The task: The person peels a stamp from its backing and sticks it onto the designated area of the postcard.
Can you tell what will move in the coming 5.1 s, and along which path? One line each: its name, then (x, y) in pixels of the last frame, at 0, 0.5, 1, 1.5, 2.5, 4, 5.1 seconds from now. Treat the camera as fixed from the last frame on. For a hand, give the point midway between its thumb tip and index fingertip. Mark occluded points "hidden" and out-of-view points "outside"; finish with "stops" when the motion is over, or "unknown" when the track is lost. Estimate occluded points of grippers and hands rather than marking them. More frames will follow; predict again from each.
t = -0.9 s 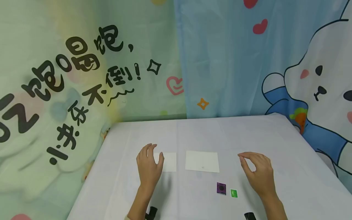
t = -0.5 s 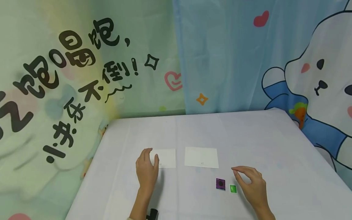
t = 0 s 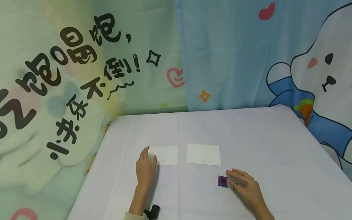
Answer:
purple stamp: (223, 182) (223, 182) (223, 182) (223, 182) (223, 181) (224, 181) (213, 176)
left hand: (160, 150) (164, 151) (165, 153) (166, 154) (166, 154) (183, 154) (215, 178)
right hand: (232, 174) (228, 179) (227, 180) (228, 181) (228, 180) (230, 177) (225, 173)

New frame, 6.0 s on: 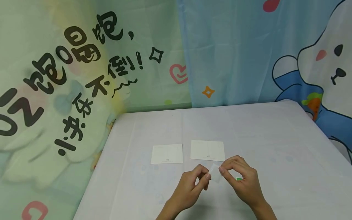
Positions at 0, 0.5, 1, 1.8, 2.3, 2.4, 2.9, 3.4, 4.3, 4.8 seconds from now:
purple stamp: (215, 173) (215, 173) (214, 173) (210, 172) (209, 172) (209, 172) (208, 172) (208, 172) stops
right hand: (226, 169) (225, 169) (224, 166) (214, 167) (212, 168) (212, 168) (210, 169) (210, 169) (213, 171) (213, 172)

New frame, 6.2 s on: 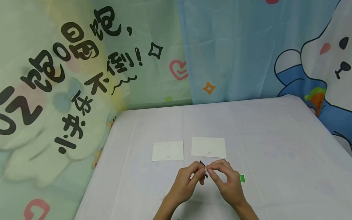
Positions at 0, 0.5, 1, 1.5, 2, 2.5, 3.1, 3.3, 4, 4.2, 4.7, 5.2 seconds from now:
translucent white stamp backing: hidden hidden (207, 171) (207, 170) (207, 169) (210, 168) (214, 165) (216, 164) (222, 159) (227, 157) (253, 154) (253, 161)
right hand: (213, 167) (213, 167) (213, 167) (214, 166) (215, 165) (218, 163) (224, 161) (226, 160) (234, 157) (239, 155) (262, 154) (263, 158)

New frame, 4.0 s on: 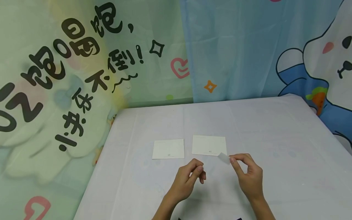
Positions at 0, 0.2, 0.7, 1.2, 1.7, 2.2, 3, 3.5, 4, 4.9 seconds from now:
translucent white stamp backing: (224, 158) (229, 156) (254, 153) (254, 160) (258, 161) stops
right hand: (236, 156) (240, 154) (263, 154) (264, 157) (270, 160) (272, 161) (273, 161) (272, 159) (253, 152) (222, 165)

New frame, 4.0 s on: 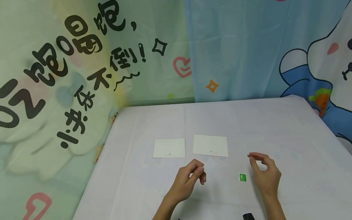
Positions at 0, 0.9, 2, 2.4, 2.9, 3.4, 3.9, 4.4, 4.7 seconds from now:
purple stamp: (210, 166) (211, 167) (209, 170) (208, 169) (206, 167) (204, 166) (198, 163) (185, 151) (179, 144)
left hand: (210, 168) (211, 167) (209, 167) (207, 164) (206, 163) (206, 162) (200, 160) (188, 147) (182, 141)
right hand: (255, 153) (224, 165) (222, 169) (220, 170) (217, 169) (216, 165) (209, 162) (196, 152) (190, 145)

